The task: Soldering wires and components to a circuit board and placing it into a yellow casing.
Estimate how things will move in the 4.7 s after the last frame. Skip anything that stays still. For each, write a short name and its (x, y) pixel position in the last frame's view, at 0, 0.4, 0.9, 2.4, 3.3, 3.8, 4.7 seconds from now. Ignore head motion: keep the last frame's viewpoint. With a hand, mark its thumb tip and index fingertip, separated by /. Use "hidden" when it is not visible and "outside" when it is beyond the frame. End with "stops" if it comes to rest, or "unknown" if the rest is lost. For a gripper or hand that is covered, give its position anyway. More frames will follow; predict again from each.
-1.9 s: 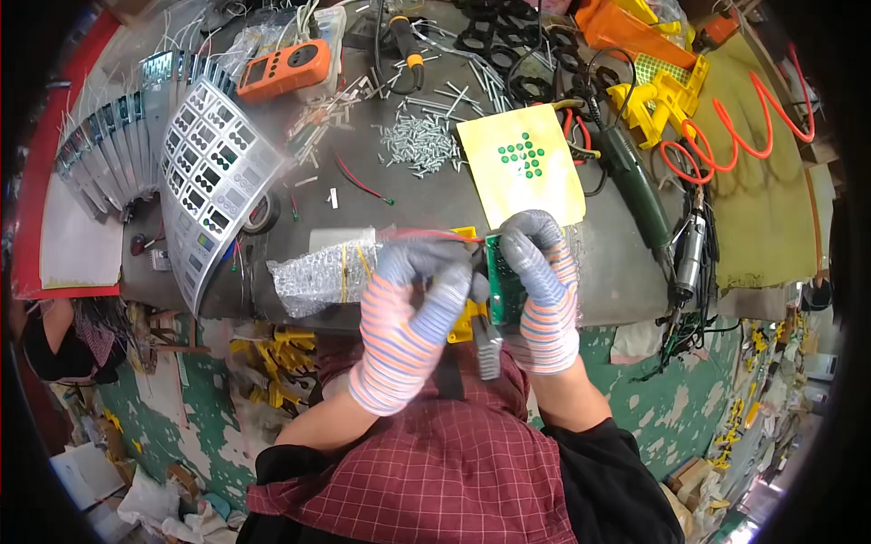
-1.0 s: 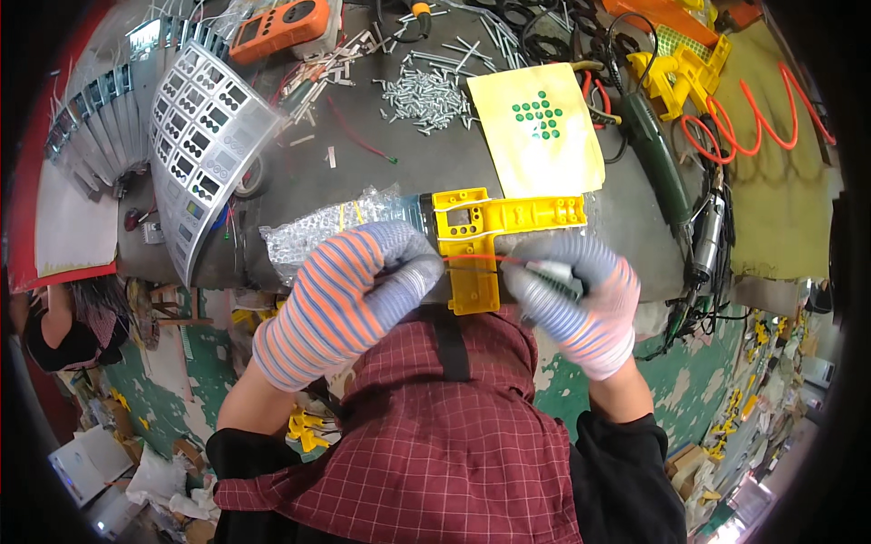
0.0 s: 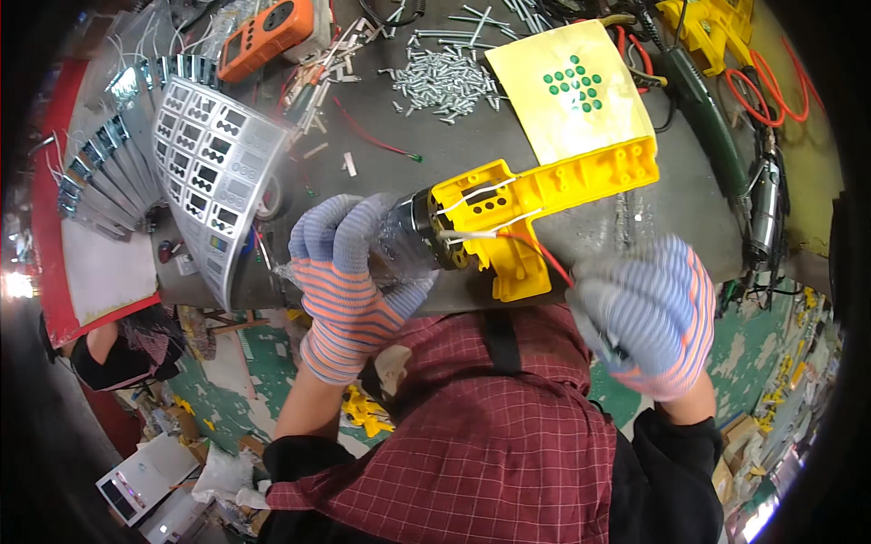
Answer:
green circuit board with heatsink: (606, 333) (604, 326) (602, 316) (461, 194) (502, 212) (499, 205) (499, 189)
yellow casing with bubble-wrapped end: (483, 211) (433, 238) (432, 301) (451, 202) (465, 207) stops
left hand: (414, 262)/(387, 198) (367, 248)/(311, 226) (318, 268)/(242, 267) (443, 248)/(415, 172) (439, 168)/(431, 155) (430, 180)/(430, 165) (438, 249)/(430, 238)
right hand: (585, 310)/(578, 285) (525, 404)/(504, 380) (489, 413)/(449, 400) (427, 206)/(443, 147) (538, 228)/(523, 208) (536, 221)/(523, 202) (537, 208)/(528, 183)

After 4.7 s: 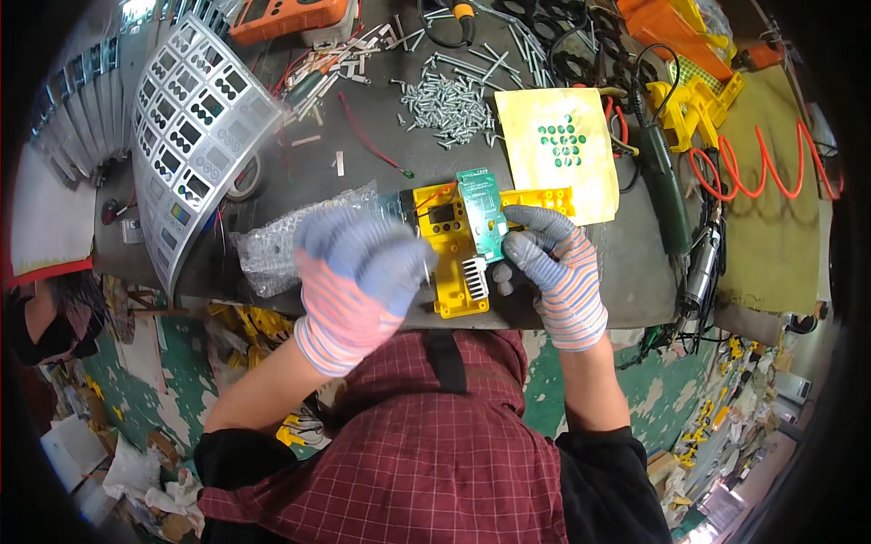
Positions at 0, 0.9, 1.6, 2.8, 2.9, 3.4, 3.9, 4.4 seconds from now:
green circuit board with heatsink: (482, 218) (460, 213) (470, 233) stops
black power cord: hidden hidden (574, 4) (547, 40) (517, 29) (418, 39) (380, 86) (386, 90)
left hand: (416, 264)/(414, 251) (415, 243)/(434, 209) (375, 272)/(419, 235) (535, 270)/(583, 243) (496, 257)/(526, 223) (436, 173)/(415, 61) (408, 175)/(404, 158) (381, 167)/(394, 163)
right hand: (510, 241)/(502, 218) (486, 239)/(488, 207) (493, 252)/(496, 220) (558, 49)/(533, 35) (529, 23)/(503, 16) (434, 194)/(431, 130) (422, 152)/(430, 91) (410, 105)/(417, 62)

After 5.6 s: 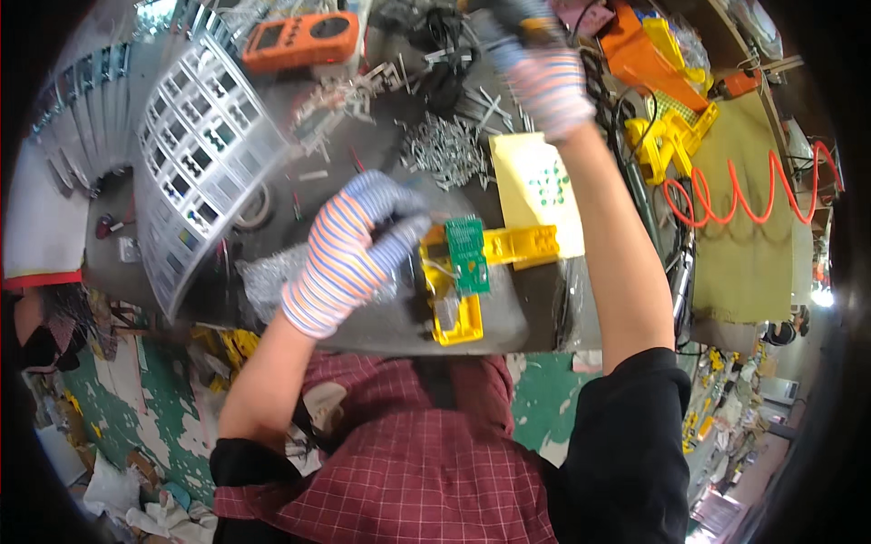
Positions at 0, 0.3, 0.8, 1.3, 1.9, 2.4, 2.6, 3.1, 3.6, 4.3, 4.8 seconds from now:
black power cord: (438, 75) (425, 115) (419, 129) (411, 133) (415, 119) (412, 118) (420, 119) (415, 126) stops
black and orange soldering iron: (528, 22) (613, 224) (584, 231) (580, 231) (577, 231) (583, 237) (584, 238) (579, 234) (579, 232) (593, 235) (585, 237)
left hand: (417, 227)/(415, 213) (427, 243)/(434, 229) (444, 257)/(449, 240) (446, 252)/(449, 238) (448, 248)/(450, 237) (442, 257)/(452, 243) (437, 251)/(456, 243) (439, 243)/(454, 237) (441, 243)/(458, 233) (441, 251)/(450, 244) (440, 255)/(452, 240)
right hand: (486, 54)/(473, 17) (660, 209)/(642, 195) (612, 212)/(604, 205) (615, 209)/(603, 205) (610, 207)/(601, 202) (621, 212)/(606, 210) (618, 214)/(604, 214) (615, 210)/(600, 208) (614, 206)/(602, 205) (624, 216)/(617, 211) (616, 211)/(610, 210)

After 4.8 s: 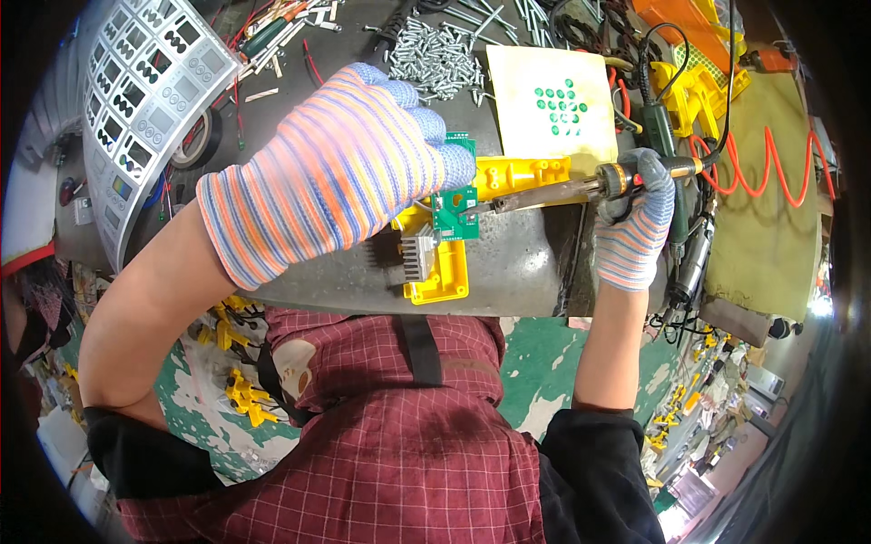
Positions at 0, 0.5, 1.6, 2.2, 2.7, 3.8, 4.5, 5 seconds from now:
black and orange soldering iron: (610, 181) (610, 172) (614, 163) (601, 163) stops
left hand: (417, 189)/(435, 169) (386, 166)/(408, 154) (257, 224)/(266, 198) (269, 415)/(278, 399) (413, 181)/(430, 171) (424, 200)/(441, 182) (436, 203)/(448, 185) (312, 373)/(313, 351)
right hand: (649, 155)/(641, 153) (645, 151)/(638, 148) (651, 150)/(635, 145) (643, 141)/(631, 136) (642, 148)/(633, 138) (633, 145)/(621, 140) stops

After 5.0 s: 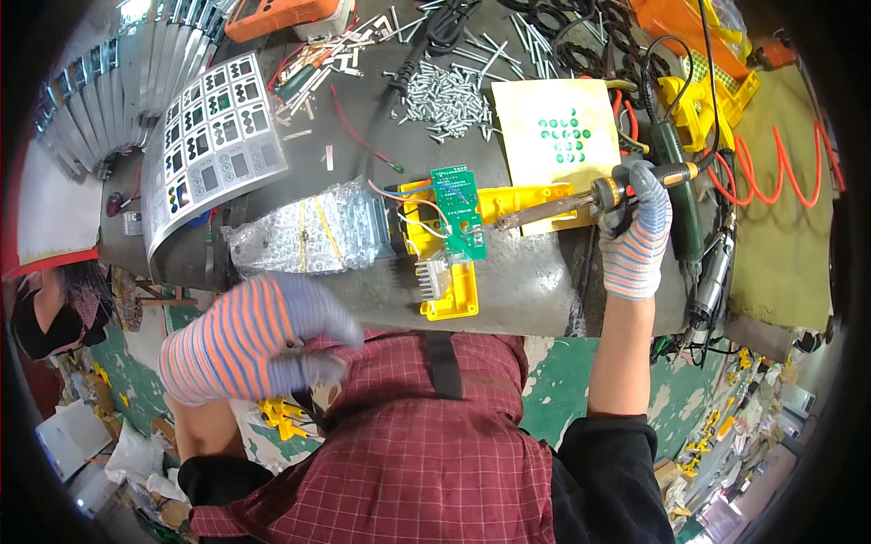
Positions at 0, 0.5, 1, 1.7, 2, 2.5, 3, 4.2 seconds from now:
black and orange soldering iron: (606, 193) (608, 193) (611, 194) (611, 189) (624, 191) (636, 209) (632, 221) (623, 225)
left hand: (338, 365)/(340, 346) (440, 201)/(448, 186) (455, 219)/(463, 201) (453, 211)/(465, 198) (450, 210)/(463, 201) (451, 216)/(463, 209) (452, 220)/(462, 214) (407, 248)/(418, 229)
right hand: (637, 171)/(633, 165) (638, 171)/(631, 167) (638, 175)/(633, 168) (642, 165)/(630, 165) (660, 171)/(643, 168) (677, 194)/(665, 183) (671, 204)/(662, 191) (659, 206)/(655, 197)

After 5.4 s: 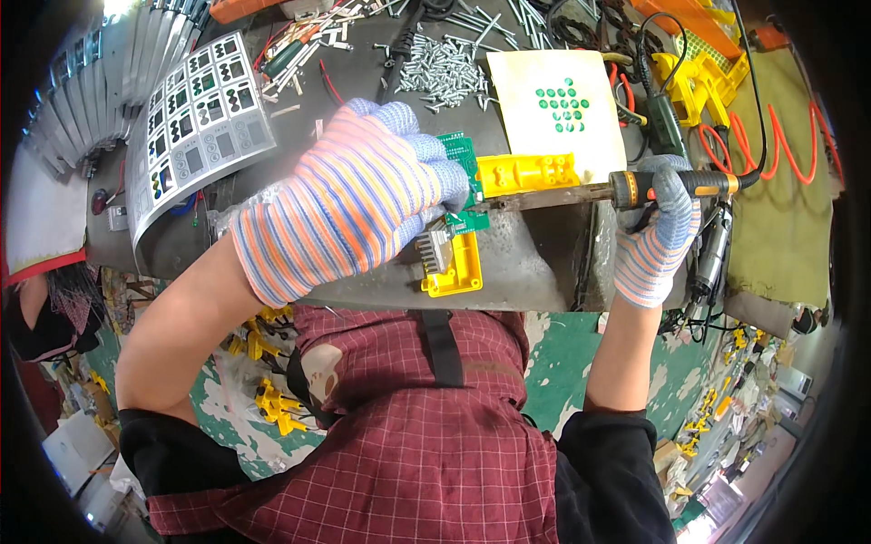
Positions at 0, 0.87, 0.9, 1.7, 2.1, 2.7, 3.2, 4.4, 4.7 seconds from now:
left hand: (431, 214)/(442, 198) (381, 210)/(407, 184) (371, 222)/(396, 191) (421, 218)/(439, 197) (430, 213)/(448, 198) (380, 217)/(399, 209) (403, 211)/(437, 178) (418, 258)/(419, 223) (408, 221)/(405, 201)

